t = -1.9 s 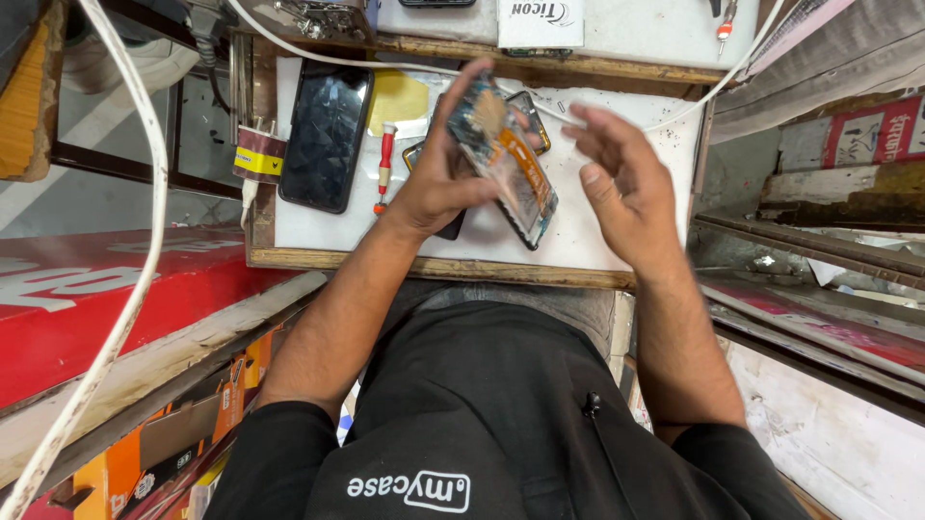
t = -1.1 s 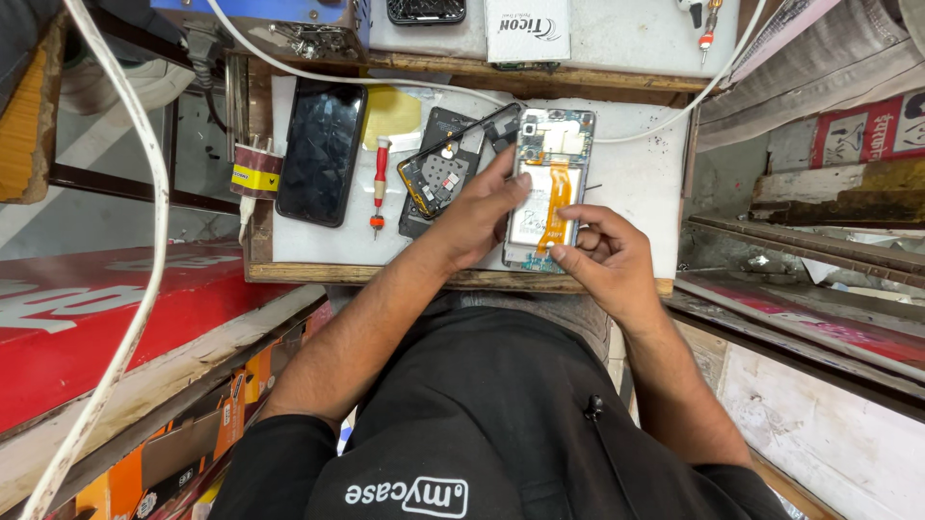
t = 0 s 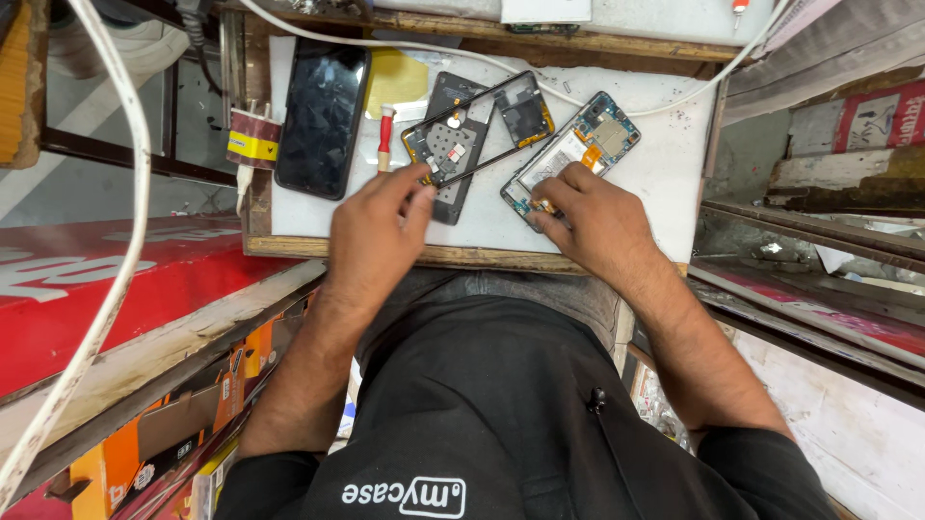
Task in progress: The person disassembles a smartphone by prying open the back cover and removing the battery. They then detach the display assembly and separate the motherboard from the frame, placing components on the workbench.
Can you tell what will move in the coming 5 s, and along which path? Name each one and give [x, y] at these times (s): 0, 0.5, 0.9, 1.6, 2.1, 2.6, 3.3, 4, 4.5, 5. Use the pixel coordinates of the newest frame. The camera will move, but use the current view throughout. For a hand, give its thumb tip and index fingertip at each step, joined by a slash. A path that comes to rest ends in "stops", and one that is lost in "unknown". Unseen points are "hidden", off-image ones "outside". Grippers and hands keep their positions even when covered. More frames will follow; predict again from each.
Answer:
thin metal pry blade: [409, 111] hidden hidden hidden [408, 91] [533, 188] [535, 190] [532, 222] [537, 220] [528, 217]
left hand: [430, 192]/[424, 164] [395, 126]/[394, 104] [406, 108]/[393, 100] [411, 105]/[394, 89] [408, 101]/[397, 89] [515, 206]/[519, 187] [521, 200]/[525, 183] [519, 236]/[524, 228] stops
right hand: [535, 221]/[539, 196] [555, 201]/[545, 189] [547, 207]/[546, 191] [548, 202]/[548, 190] [549, 202]/[548, 188] [549, 202]/[548, 188] [549, 203]/[549, 188] [547, 204]/[548, 191] [547, 203]/[548, 191] [538, 231]/[545, 194]

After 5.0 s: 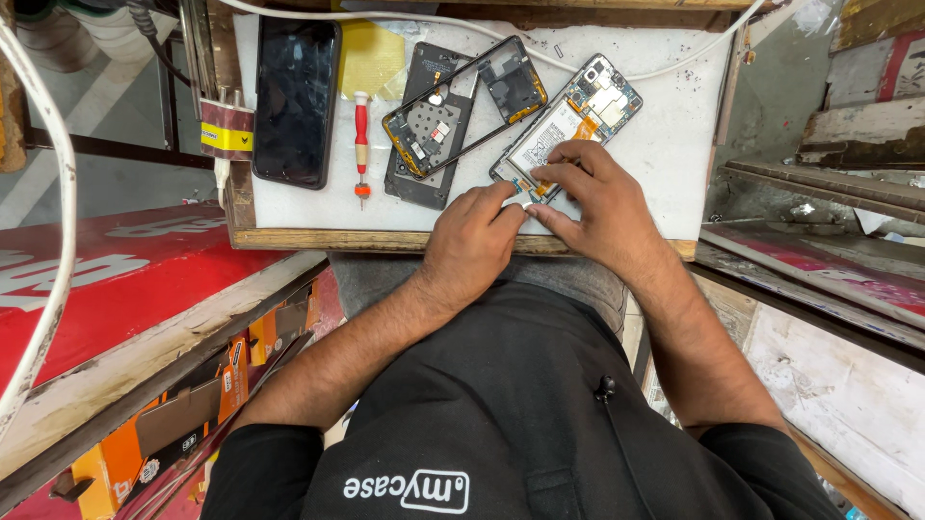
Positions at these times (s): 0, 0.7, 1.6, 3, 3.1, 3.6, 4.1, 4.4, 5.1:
left hand: [516, 221]/[516, 211] [518, 224]/[518, 213] [504, 210]/[495, 202] [494, 245]/[503, 236] [493, 244]/[503, 233] [501, 236]/[499, 231] [504, 223]/[496, 219] [516, 219]/[510, 212] [524, 218]/[514, 205]
right hand: [532, 212]/[537, 173] [528, 211]/[537, 173] [540, 200]/[537, 172] [540, 201]/[534, 178] [540, 199]/[533, 177] [543, 198]/[536, 179] [540, 186]/[535, 171] stops

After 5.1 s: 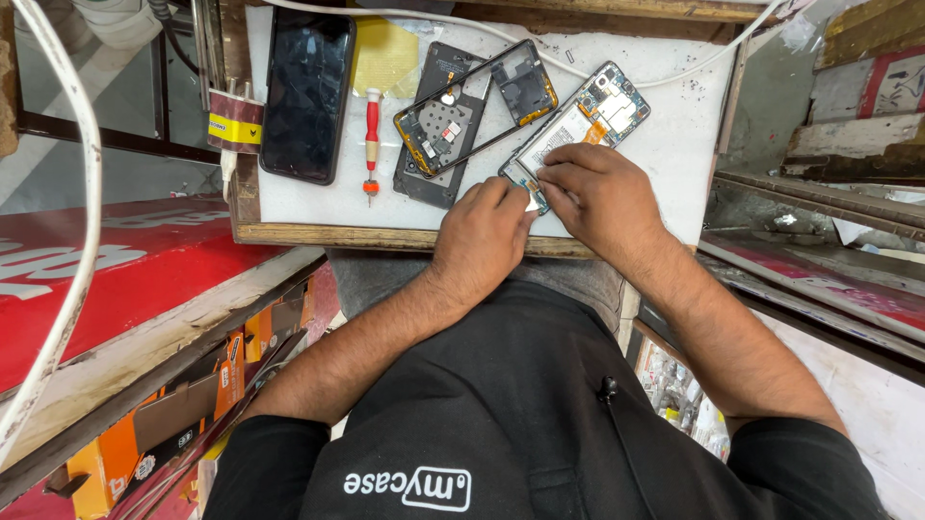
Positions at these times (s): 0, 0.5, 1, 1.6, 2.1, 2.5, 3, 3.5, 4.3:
thin metal pry blade: [532, 205] [525, 200] [527, 195] hidden hidden hidden [516, 176] outside outside
left hand: [530, 219]/[521, 205] [538, 218]/[504, 200] [543, 215]/[511, 199] [542, 217]/[510, 202] [545, 214]/[513, 197] [538, 213]/[506, 197] [531, 217]/[510, 214] outside [542, 195]/[539, 147]
right hand: [545, 189]/[545, 174] [542, 192]/[544, 176] [543, 192]/[543, 173] [541, 191]/[545, 177] [540, 189]/[546, 179] [552, 197]/[547, 182] [549, 196]/[552, 184] [532, 195]/[540, 174] [662, 175]/[674, 148]

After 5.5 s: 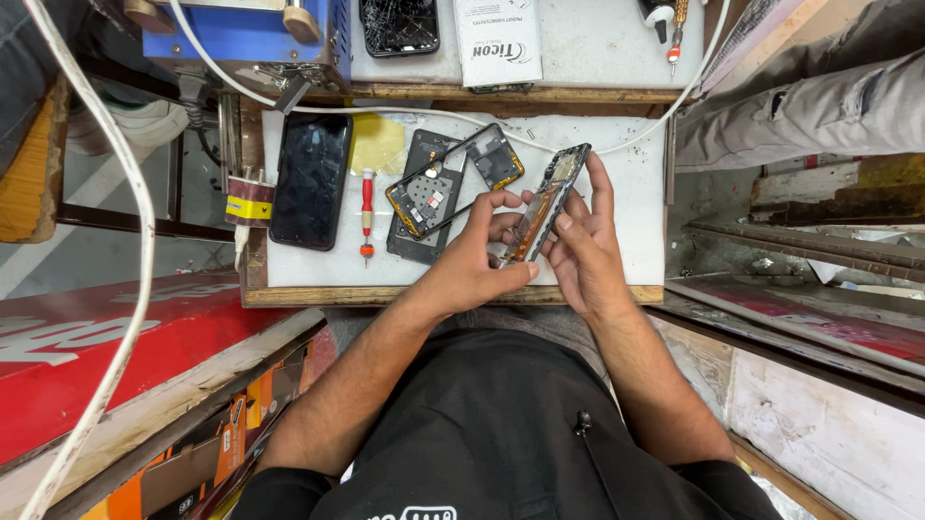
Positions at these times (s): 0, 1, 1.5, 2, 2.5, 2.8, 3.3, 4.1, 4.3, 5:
opened phone chassis with battery and orange flex cable: [546, 207] [522, 206] [507, 192] [568, 208] [563, 189] [559, 183] [559, 179] [566, 169] [571, 170] [575, 199]
silver-backed display panel: hidden hidden hidden hidden hidden [564, 194] [563, 191] [570, 183] [573, 183] [583, 203]
left hand: [532, 276]/[515, 200] [508, 265]/[493, 197] [497, 263]/[485, 196] [527, 260]/[522, 202] [288, 93]/[266, 95] [276, 110]/[266, 111] [299, 97]/[290, 104] [268, 102]/[272, 94] [256, 106]/[264, 103] [307, 89]/[286, 76]
right hand: [562, 220]/[593, 159] [542, 224]/[561, 175] [608, 163]/[575, 127] [631, 215]/[622, 162] [527, 214]/[577, 176] [521, 208]/[590, 155] [514, 204]/[562, 165] [520, 197]/[571, 163] [524, 196]/[578, 164] [544, 210]/[607, 185]

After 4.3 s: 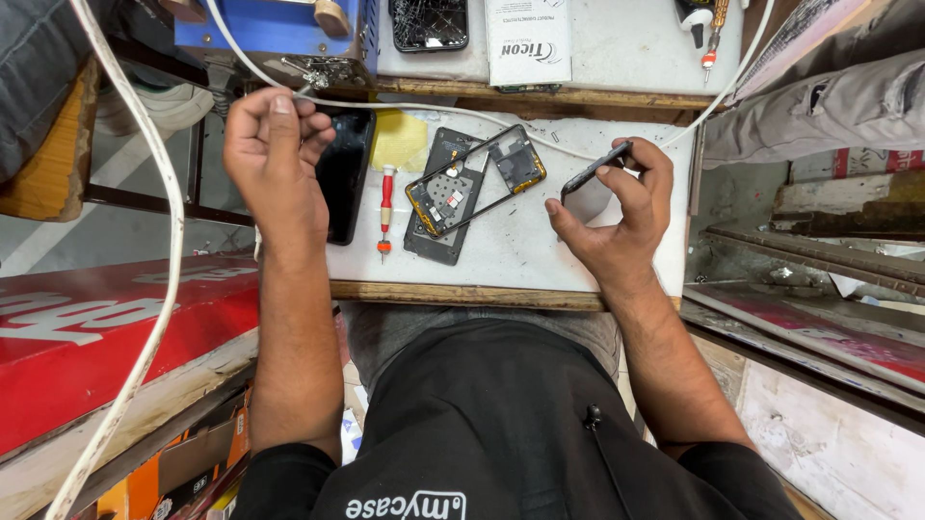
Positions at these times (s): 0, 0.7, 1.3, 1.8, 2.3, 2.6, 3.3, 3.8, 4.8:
opened phone chassis with battery and orange flex cable: [596, 176] [599, 206] [593, 220] [589, 193] [448, 173] [428, 203] [456, 218] [526, 214] [535, 234]
silver-backed display panel: [597, 189] [606, 210] [608, 233] [628, 228] [677, 181] [660, 175] [620, 163] stops
thin metal pry blade: [302, 97] [325, 81] [318, 70] stops
left hand: [283, 98]/[291, 95] [333, 83]/[313, 70] [579, 262]/[638, 171] [571, 221]/[598, 153] [432, 195]/[413, 143] [404, 222]/[391, 176] [428, 229]/[426, 195] [414, 196]/[416, 170] [373, 197]/[351, 160]
right hand: [545, 200]/[604, 170] [566, 215]/[633, 194] [571, 253]/[623, 212] [612, 247]/[629, 196] [744, 176]/[788, 155] [697, 157]/[753, 154] [650, 178]/[655, 163] [571, 235]/[554, 218] [580, 249]/[563, 235]

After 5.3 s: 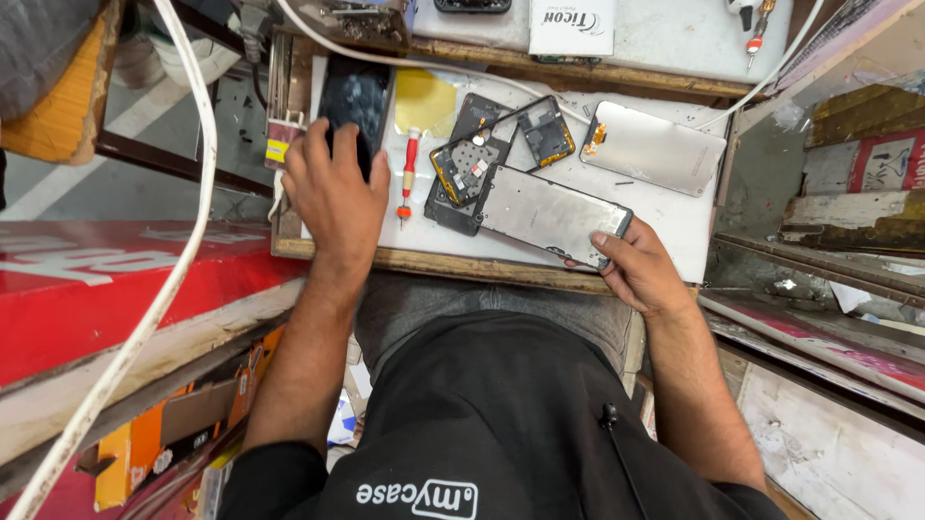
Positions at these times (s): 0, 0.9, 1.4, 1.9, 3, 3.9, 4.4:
black phone mid-frame with yellow edges: [502, 150] [475, 127] [467, 132] stops
dark grey phone back cover: [470, 163] [444, 134] [437, 141] stops
thin metal pry blade: [356, 16] [356, 16] [356, 16] [356, 16] [372, 33] [363, 36] [363, 36]
left hand: [386, 155]/[352, 122] [468, 185]/[440, 129] [331, 167]/[320, 150] [327, 59]/[316, 28] [357, 6]/outside [377, 142]/[326, 87] [388, 138]/[331, 71]

